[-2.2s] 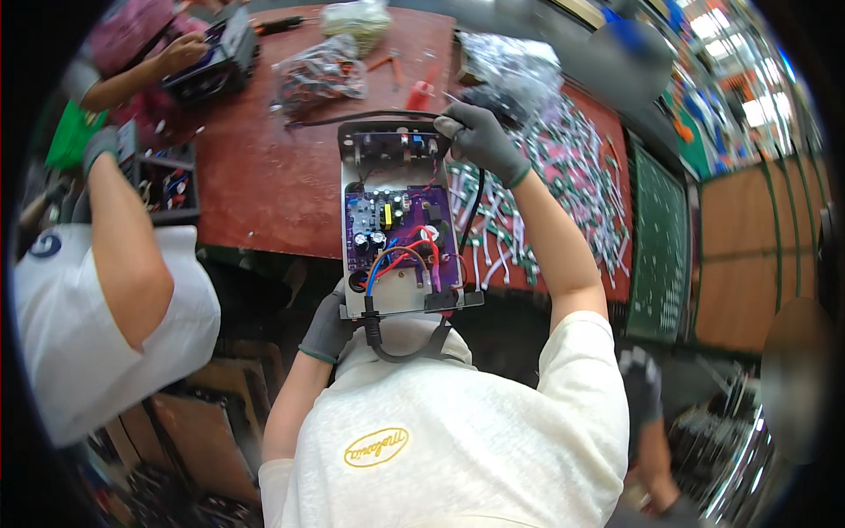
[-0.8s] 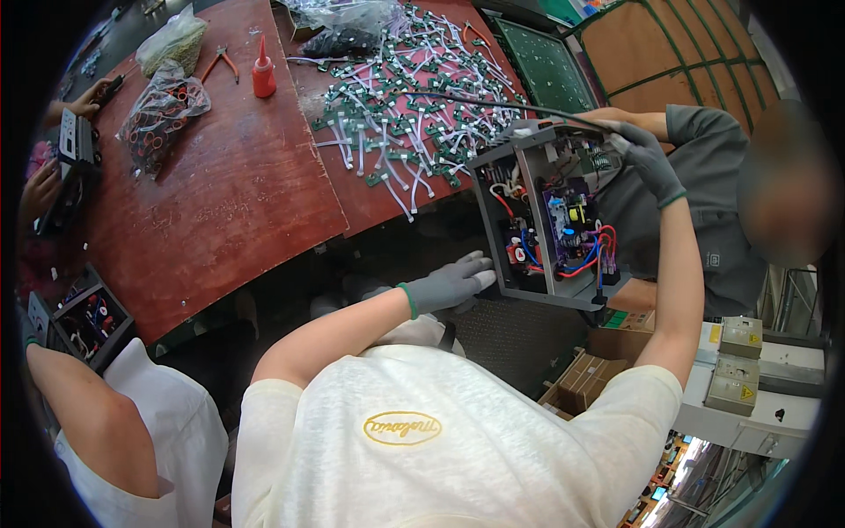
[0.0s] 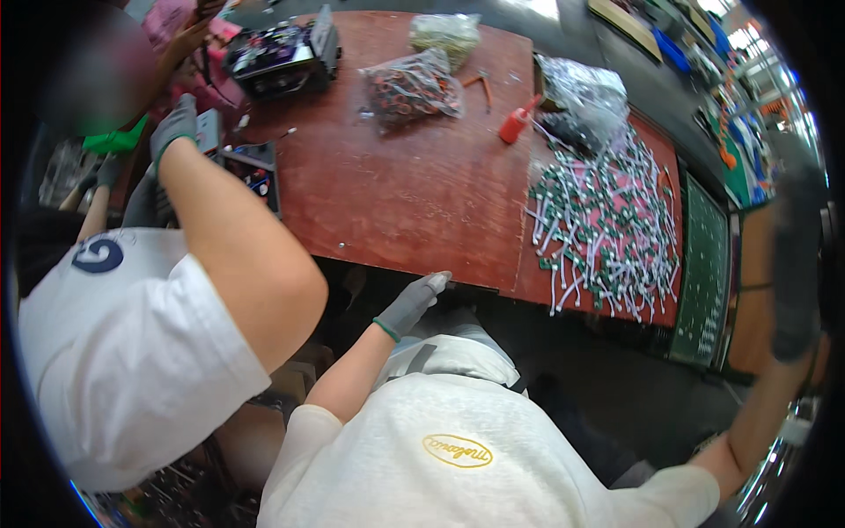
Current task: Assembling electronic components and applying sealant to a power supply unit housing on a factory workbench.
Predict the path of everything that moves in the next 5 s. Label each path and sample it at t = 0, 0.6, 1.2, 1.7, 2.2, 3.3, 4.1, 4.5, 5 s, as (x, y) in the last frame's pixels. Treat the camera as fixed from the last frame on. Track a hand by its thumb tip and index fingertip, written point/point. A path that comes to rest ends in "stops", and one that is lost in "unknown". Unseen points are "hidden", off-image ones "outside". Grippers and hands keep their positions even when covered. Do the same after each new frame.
left hand: (440, 277)/(445, 274) (365, 283)/(371, 277) (392, 251)/(394, 254) (398, 244)/(400, 247) (401, 230)/(402, 236) (400, 228)/(401, 234) (398, 245)/(399, 246) stops
right hand: (738, 174)/(725, 131) (454, 185)/(467, 188) (453, 191)/(465, 195) (457, 187)/(469, 192) (456, 179)/(469, 185) (455, 178)/(467, 184) (454, 185)/(465, 189) stops

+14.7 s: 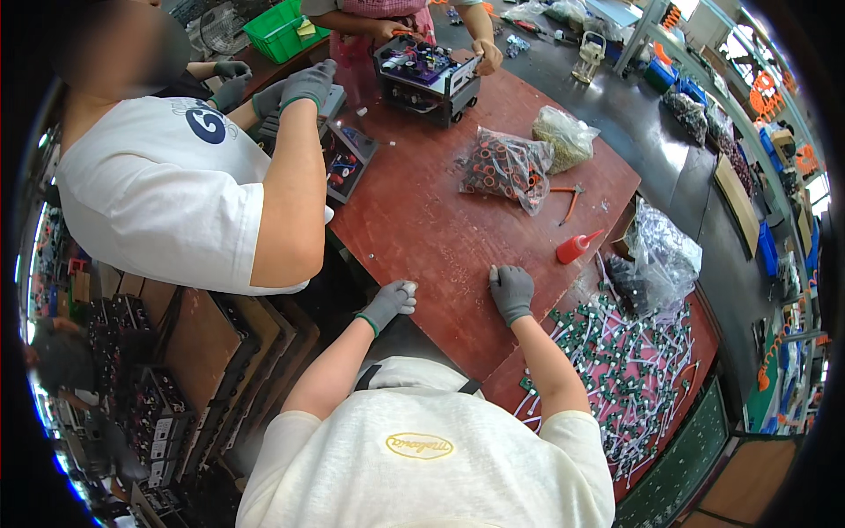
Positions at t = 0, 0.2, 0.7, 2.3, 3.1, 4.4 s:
open power supply unit with purple circuit board: (337, 152) (337, 152) (337, 152) (337, 152) (389, 209) (452, 266)
left hand: (412, 284)/(416, 286) (410, 284)/(416, 285) (406, 283)/(411, 285) (412, 259)/(420, 248) (337, 163)/(349, 144) (396, 367)/(414, 358)
right hand: (494, 268)/(501, 277) (494, 269)/(501, 278) (491, 269)/(499, 278) (500, 261)/(506, 269) (405, 277)/(411, 239) (515, 219)/(520, 204)

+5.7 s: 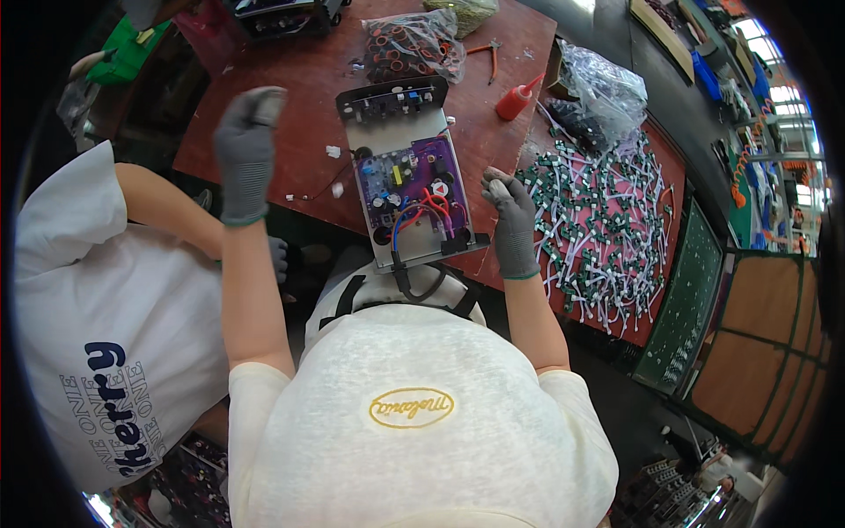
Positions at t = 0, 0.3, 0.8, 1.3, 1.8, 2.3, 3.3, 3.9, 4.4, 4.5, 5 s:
open power supply unit with purple circuit board: (409, 182) (409, 176) (411, 178) (416, 154) (413, 174) stops
left hand: (282, 105)/(287, 95) (332, 142)/(334, 136) (327, 166)/(323, 142) (380, 146)/(370, 132) (335, 155)/(335, 150) (357, 123)/(348, 80) (407, 111)/(405, 72) (413, 113)/(408, 80) (392, 90)/(380, 60) (344, 82)/(334, 66) (291, 166)/(320, 170)
right hand: (495, 183)/(487, 171) (461, 144)/(454, 142) (451, 132)/(443, 128) (462, 103)/(450, 108) (455, 119)/(445, 123) (443, 122)/(439, 128) (433, 124)/(440, 129) (426, 120)/(437, 125) (446, 100)/(460, 111) (459, 92)/(470, 104) (355, 188)/(353, 174)

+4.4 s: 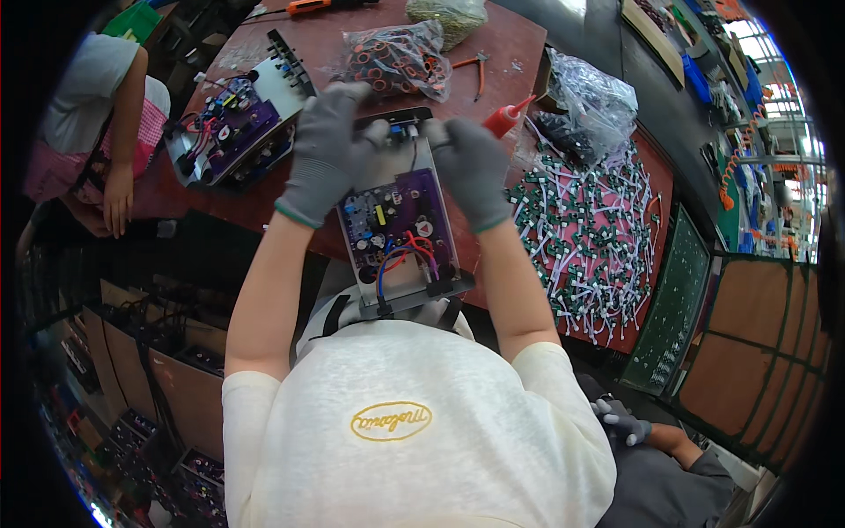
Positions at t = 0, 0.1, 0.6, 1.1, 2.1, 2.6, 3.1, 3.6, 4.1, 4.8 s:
left hand: (373, 121)/(360, 88) (323, 115)/(311, 95) (272, 204)/(302, 202) (285, 180)/(292, 158) (377, 148)/(368, 110) (379, 146)/(370, 111) (381, 145)/(371, 112) (379, 144)/(369, 112) (379, 148)/(368, 111) (389, 142)/(371, 110)
right hand: (431, 130)/(445, 141) (445, 125)/(456, 136) (338, 224)/(336, 210) (383, 157)/(376, 153) (401, 162)/(413, 167) (406, 163)/(419, 169) (405, 164)/(418, 170) (407, 169)/(417, 170) (400, 164)/(408, 168) (405, 148)/(423, 94)

